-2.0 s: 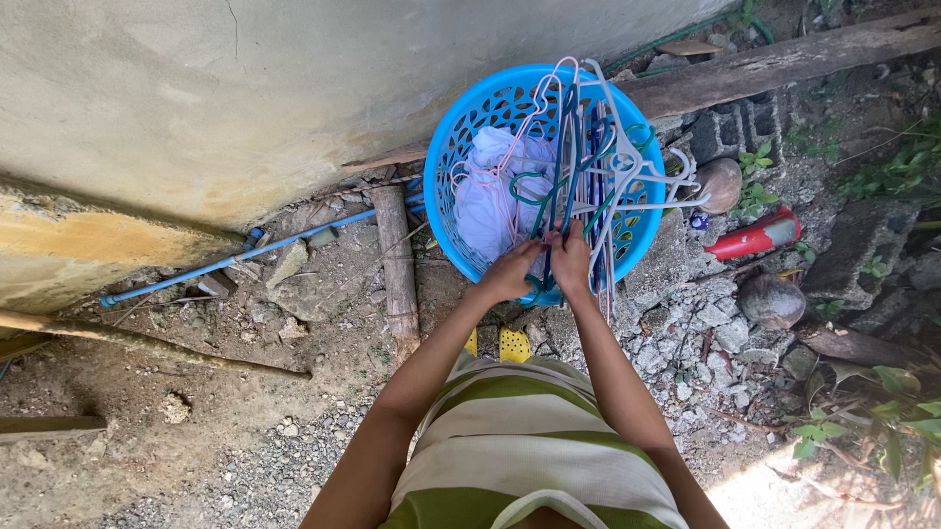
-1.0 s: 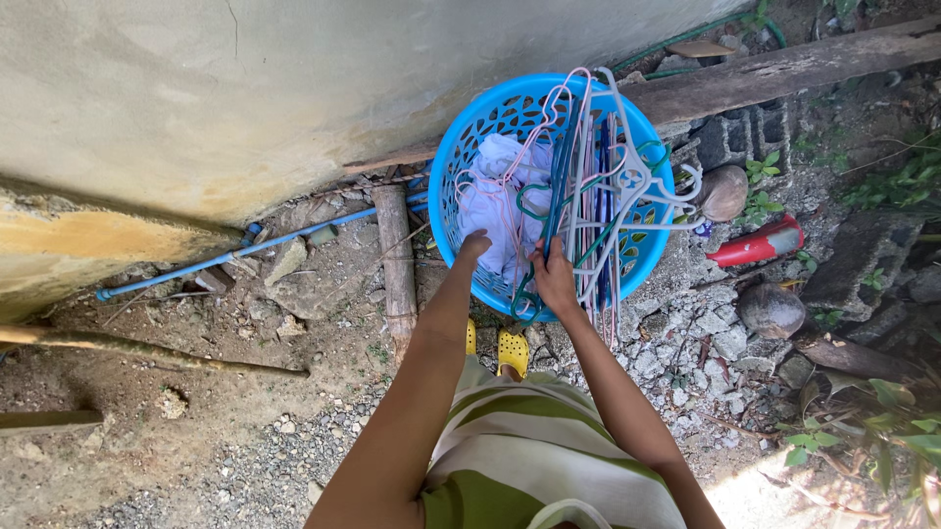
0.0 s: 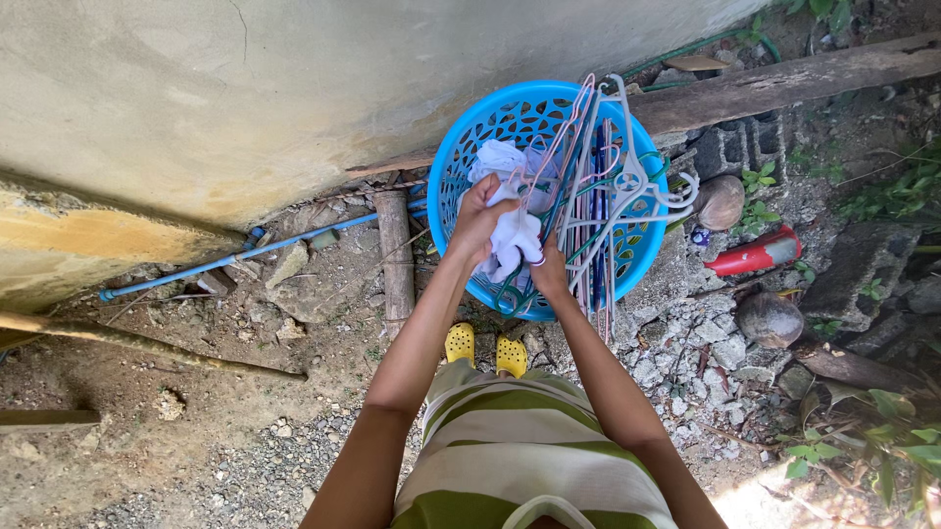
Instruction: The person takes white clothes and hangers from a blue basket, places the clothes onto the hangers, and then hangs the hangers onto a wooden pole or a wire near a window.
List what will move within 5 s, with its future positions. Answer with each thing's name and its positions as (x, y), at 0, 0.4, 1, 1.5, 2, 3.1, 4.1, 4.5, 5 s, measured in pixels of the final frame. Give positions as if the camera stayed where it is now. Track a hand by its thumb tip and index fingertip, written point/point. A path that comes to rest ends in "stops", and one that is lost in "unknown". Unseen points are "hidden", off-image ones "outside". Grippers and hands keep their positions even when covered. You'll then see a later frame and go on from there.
white shirt with red trim and print: (512, 235) (521, 245) (467, 272) (497, 192) (554, 234) (553, 215) (558, 218) (562, 231) (539, 221)
blue plastic hanger: (566, 184) (579, 165) (531, 149) (612, 66) (737, 82) (785, 119) (799, 166) (710, 144) (615, 85)
left hand: (521, 203)/(492, 200) (518, 230)/(517, 195) (463, 263)/(440, 252) (454, 36)/(466, 24) (504, 234)/(493, 189) (503, 210)/(500, 178) (527, 119)/(505, 146) (595, 158)/(605, 148) (595, 120)/(559, 99)
right hand: (530, 247)/(545, 232) (543, 231)/(550, 217) (497, 232)/(507, 220) (550, 198)/(561, 175) (645, 176)/(665, 167) (653, 145)/(697, 138) (709, 177)/(743, 173) (534, 190)/(549, 164) (530, 192)/(514, 187)

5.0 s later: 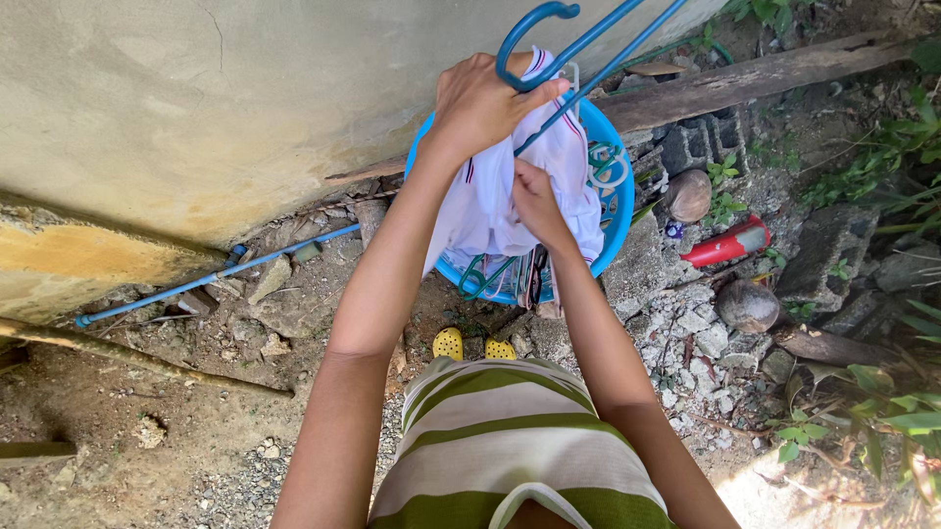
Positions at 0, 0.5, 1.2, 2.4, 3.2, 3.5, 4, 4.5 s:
white shirt with red trim and print: (515, 191) (490, 199) (487, 180) (433, 169) (439, 194) (481, 182) (491, 146) (477, 152)
blue plastic hanger: (573, 59) (629, 110) (494, 148) (413, 73) (470, 145) (499, 141) (498, 76) (453, 107)
left hand: (558, 90)/(525, 76) (564, 79)/(525, 103) (468, 121)/(439, 123) (409, 52)/(376, 48) (436, 133)/(402, 125) (420, 165)/(392, 145) (419, 103)/(427, 76) (456, 111)/(439, 107)
right hand: (506, 175)/(491, 172) (520, 213)/(541, 191) (638, 124)/(626, 120) (487, 36)/(482, 17) (510, 145)/(514, 111) (563, 126)/(571, 112) (601, 25)/(605, 55) unknown

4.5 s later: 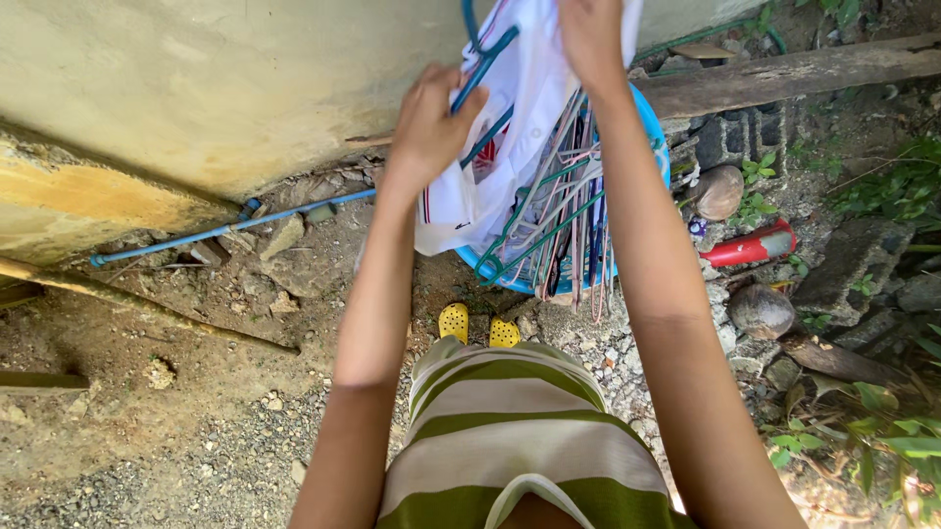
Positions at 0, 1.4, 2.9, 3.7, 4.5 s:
white shirt with red trim and print: (507, 132) (459, 160) (482, 157) stops
blue plastic hanger: (485, 81) (481, 130) (472, 164) stops
plain white T-shirt: hidden (528, 211) (542, 231) (537, 228) (553, 252)
bunch of assorted hangers: (566, 206) (577, 184) (621, 179) (622, 170) (620, 187)
left hand: (489, 86)/(471, 80) (482, 177)/(478, 165) (560, 279)/(557, 239) (535, 254)/(526, 255) (545, 224)/(530, 213)

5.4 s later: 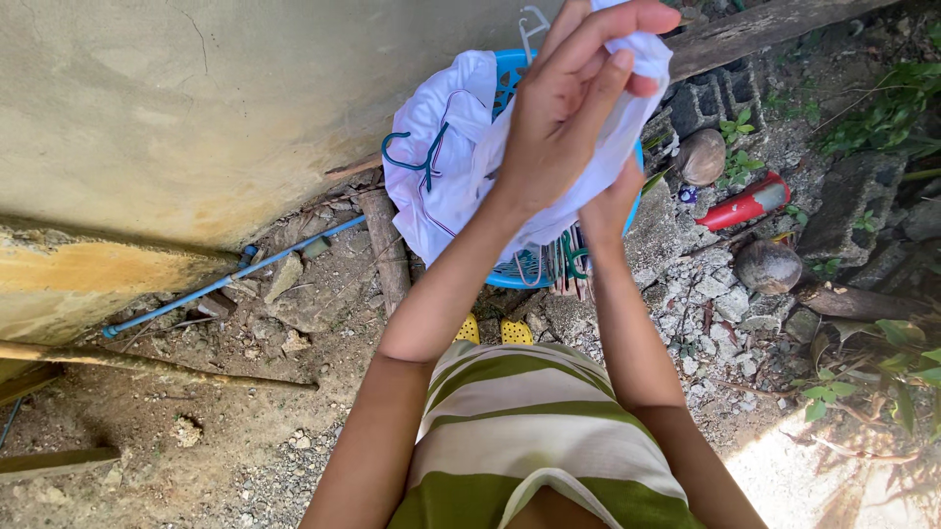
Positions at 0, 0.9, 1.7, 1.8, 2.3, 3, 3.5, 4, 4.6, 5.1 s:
plain white T-shirt: (588, 147) (551, 143) (536, 198) (539, 196) (518, 158) (508, 154) (515, 121) (492, 188) (481, 191) (498, 188)
white plastic hanger: (532, 26) (532, 26) (532, 26) (532, 26) (532, 26) (532, 26) (552, 77) (560, 97) (602, 66) (656, 87)
left hand: (622, 57)/(646, 28) (515, 151)/(525, 148) (478, 157)/(469, 171) (473, 173)/(455, 182) (511, 175)/(513, 172) (445, 133)/(438, 106) (461, 5)/outside (462, 138)/(448, 137) (455, 150)/(446, 154) (510, 93)/(504, 99)
right hand: (572, 151)/(595, 123) (608, 20)/outside (559, 164)/(572, 143) (561, 144)/(571, 131) (557, 78)/(531, 77) (579, 93)/(588, 59) (576, 10)/outside (560, 152)/(577, 131) (577, 143)/(584, 140) (530, 121)/(542, 130)

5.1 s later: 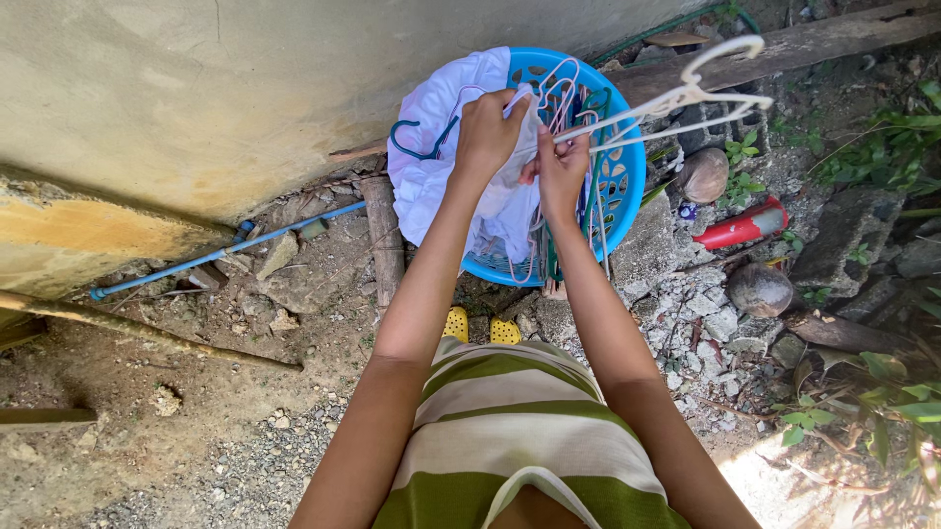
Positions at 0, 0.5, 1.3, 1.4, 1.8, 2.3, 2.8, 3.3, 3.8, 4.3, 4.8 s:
plain white T-shirt: (507, 191) (495, 184) (495, 201) (494, 179) (476, 158) (501, 189) (488, 196) (457, 201) (444, 196) (447, 179) (439, 201)
white plastic hanger: (676, 106) (747, 145) (565, 38) (527, 28) (478, 30) (484, 43) (520, 64) (496, 87) (430, 86) (425, 125) (442, 138)
left hand: (528, 97)/(521, 102) (508, 84)/(479, 38) (538, 86)/(546, 82) (513, 66)/(524, 59) (464, 70)/(467, 38) (477, 87)/(478, 72) (479, 179)/(500, 114) (458, 69)/(447, 33) (450, 95)/(456, 9) (442, 96)/(464, 68) (448, 152)/(469, 127)
right hand: (545, 127)/(557, 137) (588, 119)/(592, 144) (491, 148)/(489, 144) (478, 157)/(485, 141) (478, 192)/(492, 174) (525, 128)/(534, 111) (502, 79)/(499, 76) (478, 129)/(476, 114) (463, 155)/(453, 160) (527, 110)/(528, 108) (518, 139)/(515, 130)

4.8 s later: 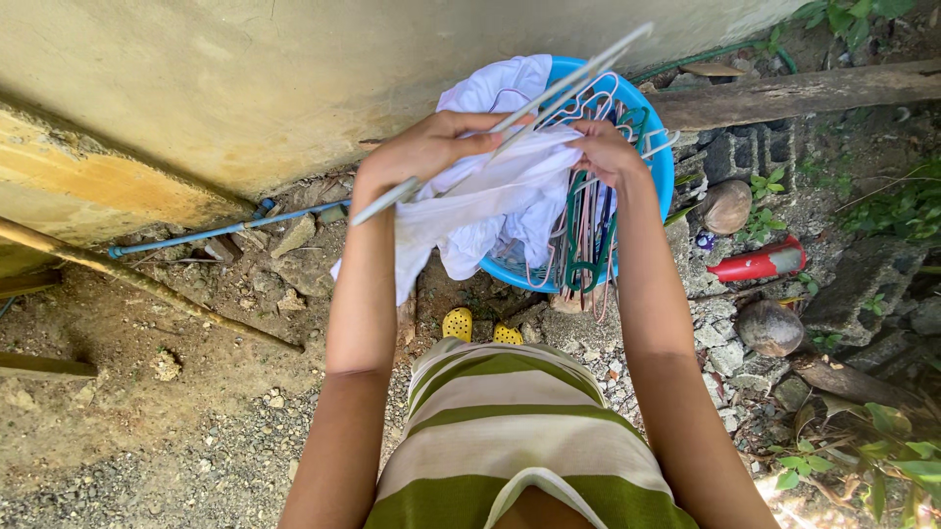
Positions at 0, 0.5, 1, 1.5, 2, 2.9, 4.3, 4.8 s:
plain white T-shirt: (478, 191) (463, 208) (503, 186) (503, 159) (494, 165) (476, 152) (528, 133) (544, 133)
white plastic hanger: (500, 125) (505, 154) (502, 182) (476, 174) (478, 140) (474, 73) (565, 35) (535, 52)
left hand: (503, 140)/(526, 118) (500, 173)/(520, 160) (502, 192)/(514, 183) (500, 133)/(491, 133) (457, 94)/(468, 85) (398, 102)/(373, 101) (306, 120)/(318, 123) (454, 88)/(435, 78)
right hand: (561, 140)/(558, 131) (566, 137)/(562, 126) (597, 83)/(595, 90) (510, 150)/(505, 141) (540, 146)/(568, 117) (632, 86)/(660, 53) (661, 12)/outside unknown

